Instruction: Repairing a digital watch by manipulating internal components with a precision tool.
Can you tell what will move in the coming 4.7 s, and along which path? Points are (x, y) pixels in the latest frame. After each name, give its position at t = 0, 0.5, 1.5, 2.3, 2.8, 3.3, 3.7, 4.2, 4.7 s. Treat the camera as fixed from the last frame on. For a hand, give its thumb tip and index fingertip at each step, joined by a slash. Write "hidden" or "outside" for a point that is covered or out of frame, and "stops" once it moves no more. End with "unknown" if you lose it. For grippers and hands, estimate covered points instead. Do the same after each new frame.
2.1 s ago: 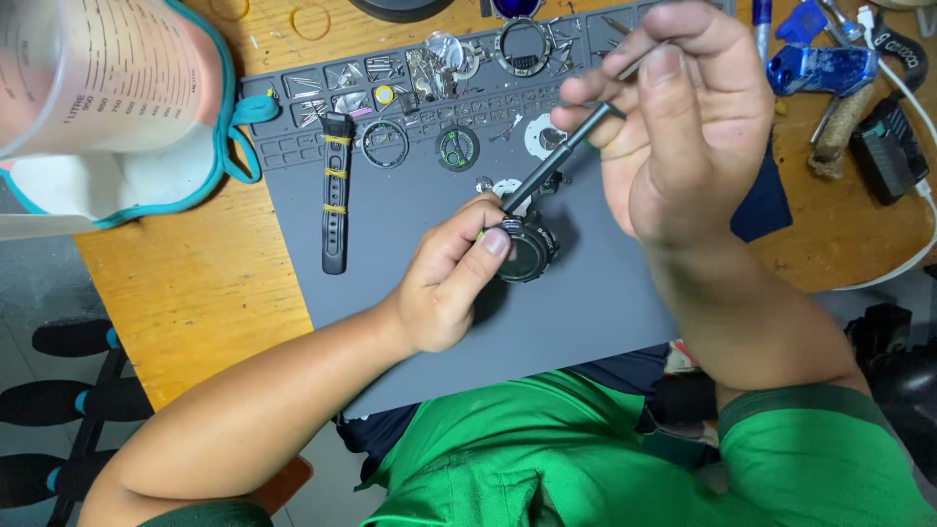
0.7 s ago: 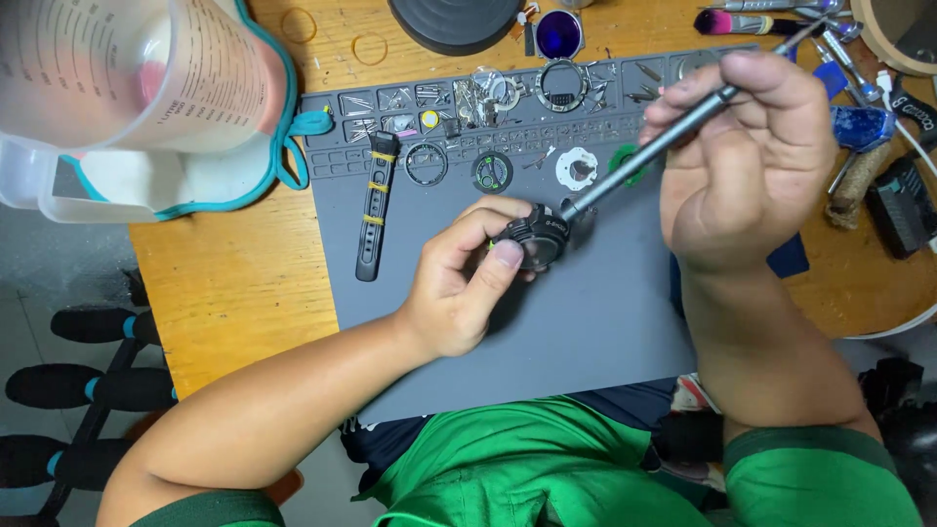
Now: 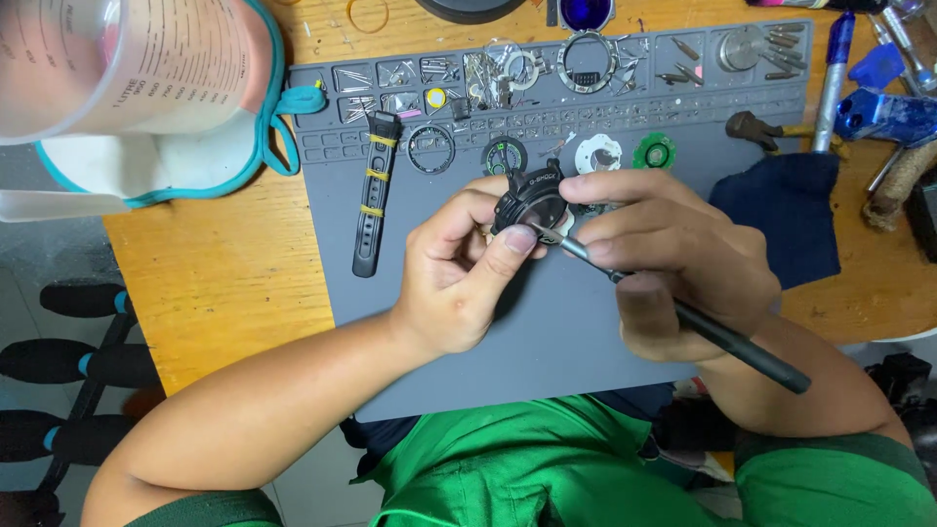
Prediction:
black watch case: (531, 206) (532, 207) (533, 212) (530, 192) (534, 215) (534, 215) (510, 223) (496, 228) (493, 227)
dark gray precision screwdriver: (676, 310) (666, 301) (673, 302) (654, 290) (662, 304) (661, 302) (659, 298) (633, 292) (632, 291)
left hand: (522, 236)/(518, 240) (527, 237)/(524, 239) (527, 231)/(534, 224) (528, 219)/(512, 232) (540, 264)/(504, 174) (540, 261)/(535, 161) (515, 243)/(540, 167) (449, 204)/(524, 199) (447, 196)/(524, 197)
right hand: (633, 267)/(603, 259) (627, 268)/(598, 253) (622, 236)/(606, 259) (621, 216)/(608, 237) (620, 274)/(606, 261) (620, 264)/(605, 265) (610, 259)/(593, 264) (580, 249)/(568, 256) (582, 252)/(569, 256)

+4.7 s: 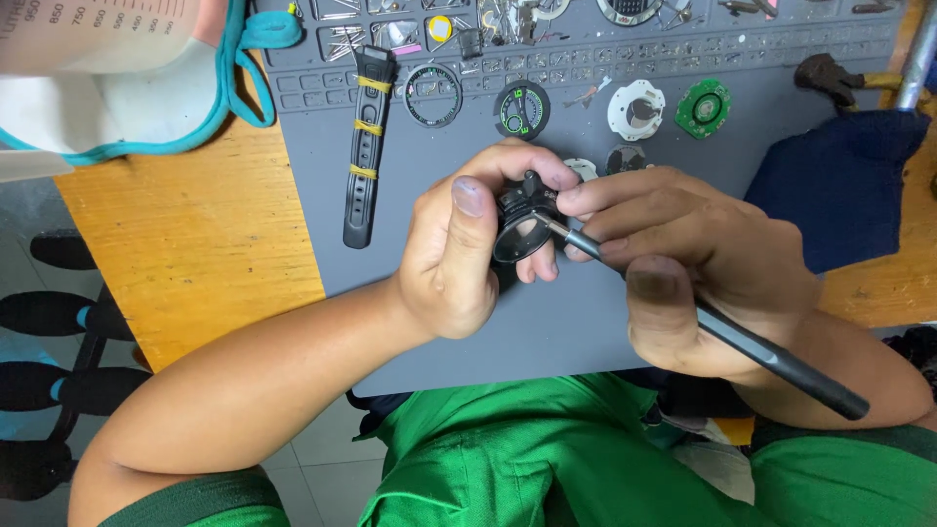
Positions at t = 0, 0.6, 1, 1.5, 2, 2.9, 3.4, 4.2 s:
black watch case: (524, 222) (525, 219) (530, 215) (529, 225) (513, 223) (527, 229) (542, 200) (526, 200)
dark gray precision screwdriver: (703, 316) (684, 321) (660, 334) (701, 311) (688, 307) (716, 295) (630, 341) (757, 216)
left hand: (468, 186)/(564, 179) (475, 187)/(560, 177) (494, 197)/(559, 176) (502, 195)/(554, 208) (474, 177)/(555, 199) (497, 200)/(559, 209) (509, 202)/(545, 188) (500, 130)/(571, 172)
right hand: (641, 261)/(618, 259) (624, 263)/(609, 261) (613, 264)/(596, 275) (627, 232)/(588, 244) (625, 247)/(599, 254) (659, 241)/(623, 248) (620, 240)/(623, 245) (633, 225)/(629, 182)

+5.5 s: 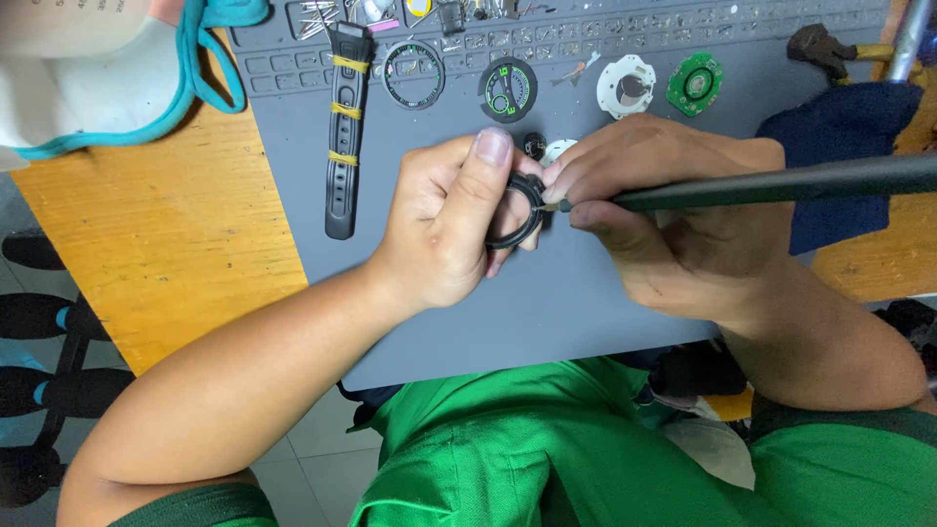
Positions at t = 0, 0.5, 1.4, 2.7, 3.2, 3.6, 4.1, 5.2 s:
black watch case: (517, 212) (518, 219) (505, 210) (531, 219) (518, 201) (534, 160) (545, 261) hidden
dark gray precision screwdriver: (742, 187) (724, 145) (698, 220) (741, 267) (745, 201) (793, 278) (665, 347) (593, 344)
left hand: (490, 140)/(530, 189) (502, 146)/(536, 221) (480, 129)/(525, 195) (514, 146)/(512, 219) (493, 132)/(536, 178) (518, 171)/(550, 84) (527, 244)/(578, 210) (556, 360)/(559, 314)
right hand: (576, 212)/(572, 198) (600, 198)/(581, 193) (582, 224)/(585, 205) (561, 251)/(568, 238) (586, 215)/(577, 196) (720, 226)/(596, 191) (656, 323)/(600, 314) (592, 355)/(584, 352)

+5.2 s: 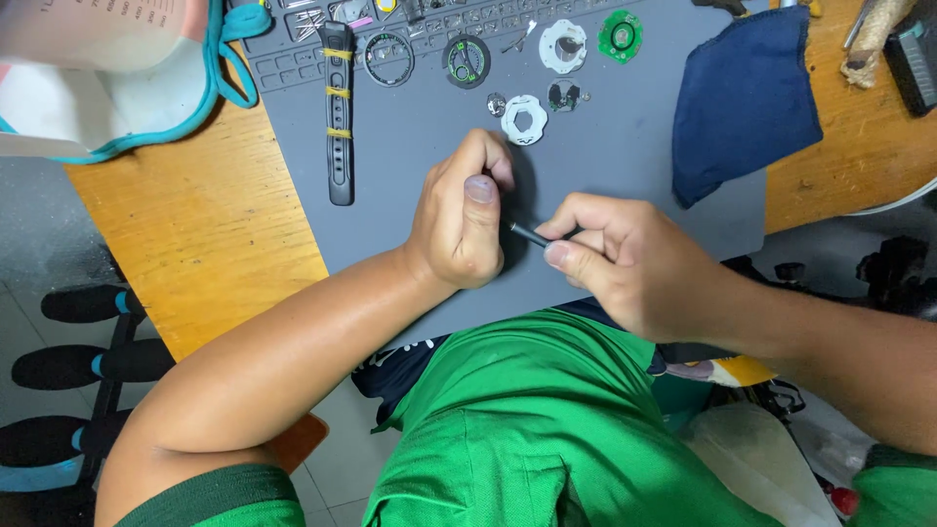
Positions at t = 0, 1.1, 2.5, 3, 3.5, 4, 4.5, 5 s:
dark gray precision screwdriver: (550, 243) (473, 218) (486, 190) (493, 188) (487, 189) (504, 200) (506, 200) (471, 197)
left hand: (482, 177)/(501, 188) (370, 115)/(440, 131) (381, 105)/(451, 138) (402, 132)/(452, 140) (393, 130)/(447, 143) (379, 119)/(440, 139) (387, 116)/(441, 140) (390, 115)/(439, 140)
right hand: (551, 253)/(545, 252) (480, 227)/(466, 217) (507, 199)/(491, 188) (535, 201)/(507, 184) (501, 205)/(493, 181) (492, 207)/(486, 192) (492, 209)/(483, 196) (485, 209)/(489, 208)

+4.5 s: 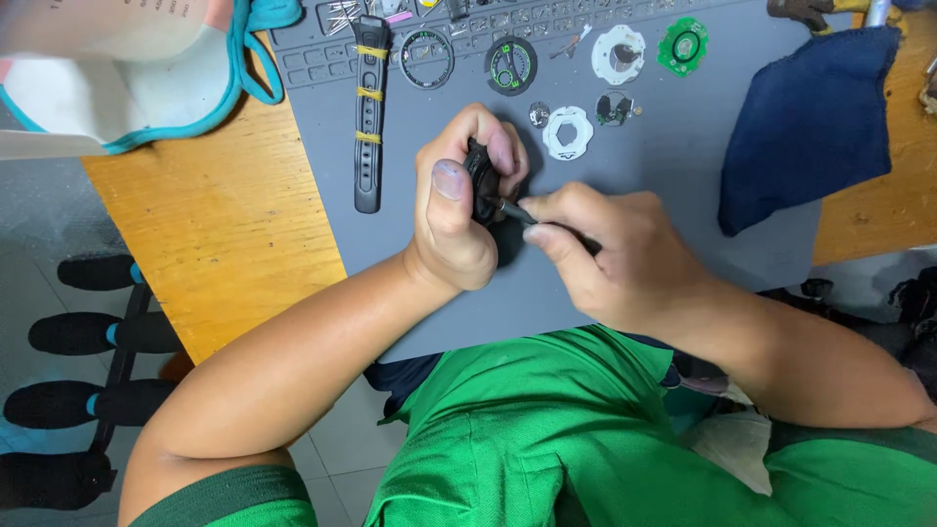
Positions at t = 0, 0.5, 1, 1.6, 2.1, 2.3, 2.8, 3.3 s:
dark gray precision screwdriver: (553, 228) (517, 224) (517, 225) (513, 215) (566, 209) (576, 218) (546, 212) (539, 208)
left hand: (451, 166)/(497, 173) (454, 164)/(495, 172) (460, 166)/(499, 173) (430, 155)/(495, 170) (403, 97)/(504, 163) (410, 98)/(508, 164) (419, 104)/(517, 170) (425, 110)/(516, 165)
right hand: (536, 237)/(528, 222) (531, 239)/(535, 239) (530, 242)/(537, 240) (520, 229)/(525, 222) (563, 225)/(563, 202) (570, 231)/(564, 196) (566, 231)/(551, 200) (564, 231)/(546, 202)

